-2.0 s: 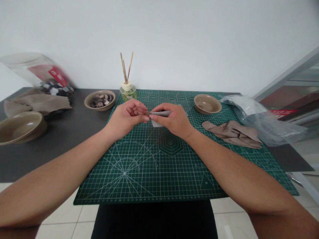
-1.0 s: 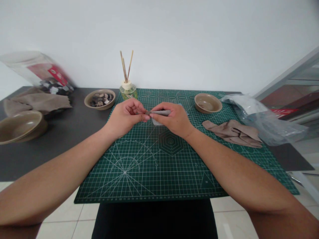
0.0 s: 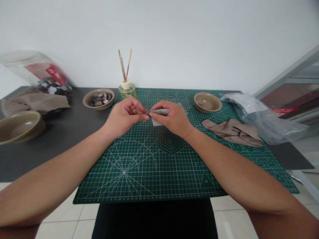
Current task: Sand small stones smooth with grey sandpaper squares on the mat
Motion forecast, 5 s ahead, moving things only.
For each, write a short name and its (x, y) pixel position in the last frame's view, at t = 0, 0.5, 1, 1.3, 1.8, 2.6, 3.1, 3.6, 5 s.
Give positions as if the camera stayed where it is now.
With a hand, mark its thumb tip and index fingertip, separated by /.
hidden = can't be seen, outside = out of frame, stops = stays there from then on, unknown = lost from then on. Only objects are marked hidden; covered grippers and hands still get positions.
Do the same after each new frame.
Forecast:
grey sandpaper square: (159, 115) (159, 115) (159, 115) (159, 115) (159, 115) (159, 116) (156, 125) (152, 128) (154, 132)
small dark stone: (148, 112) (148, 113) (149, 114) (149, 114) (150, 116) (150, 117) (143, 105) (148, 115) (150, 127)
left hand: (152, 119)/(142, 111) (153, 120)/(141, 112) (153, 121)/(142, 112) (152, 121)/(142, 111) (153, 122)/(150, 114) (152, 123)/(150, 116) (145, 109)/(142, 105) (152, 121)/(146, 112) (152, 133)/(151, 124)
right hand: (148, 115)/(149, 116) (149, 117)/(150, 116) (151, 117)/(151, 115) (153, 116)/(152, 115) (153, 117)/(152, 116) (153, 117)/(151, 117) (154, 119)/(153, 112) (151, 121)/(149, 117) (152, 131)/(149, 128)

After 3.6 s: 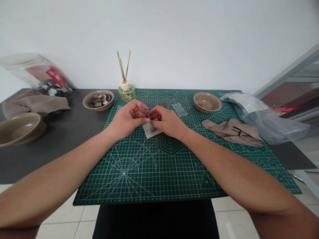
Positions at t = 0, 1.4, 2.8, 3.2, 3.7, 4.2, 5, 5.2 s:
small dark stone: (148, 116) (150, 127) (153, 130) stops
left hand: (152, 121)/(146, 113) (152, 134)/(151, 124) (152, 138)/(150, 129) (152, 138)/(150, 128) (152, 139)/(148, 130) stops
right hand: (150, 121)/(149, 117) (152, 132)/(149, 129) (153, 135)/(153, 131) (155, 135)/(154, 130) (153, 135)/(153, 133) stops

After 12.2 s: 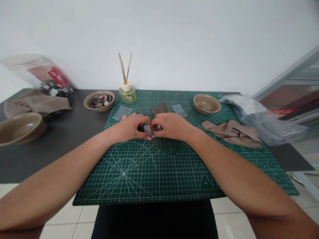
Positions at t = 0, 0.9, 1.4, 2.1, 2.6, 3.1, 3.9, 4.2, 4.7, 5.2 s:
grey sandpaper square: (150, 130) (152, 131) (153, 125) (152, 125) (155, 113) (149, 117) (152, 115) stops
small dark stone: (153, 129) (150, 126) (144, 111) (142, 115) (148, 114) (143, 114) (146, 112) stops
left hand: (152, 139)/(147, 130) (148, 129)/(149, 130) (146, 113)/(142, 111) (145, 117)/(140, 112) (149, 119)/(143, 116) (147, 118)/(142, 116) (150, 116)/(142, 114) (150, 118)/(142, 116) (150, 116)/(142, 113) (149, 117)/(140, 114)
right hand: (153, 133)/(153, 131) (153, 136)/(147, 120) (152, 128)/(154, 126) (149, 127)/(150, 128) (153, 113)/(146, 109) (150, 119)/(139, 109) (151, 117)/(143, 107) (151, 118)/(141, 108) (151, 117)/(142, 105) (151, 117)/(142, 106)

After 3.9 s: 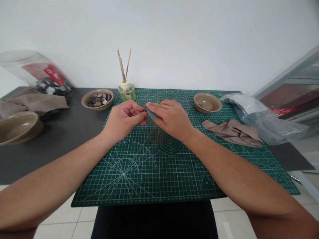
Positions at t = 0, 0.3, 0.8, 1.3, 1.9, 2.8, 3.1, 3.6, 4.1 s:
left hand: (150, 115)/(141, 113) (150, 117)/(142, 115) (150, 115)/(141, 112) (149, 116)/(139, 113) (146, 115)/(137, 111) (151, 115)/(141, 114) (149, 115)/(140, 112) (148, 114)/(138, 112) (149, 112)/(144, 106)

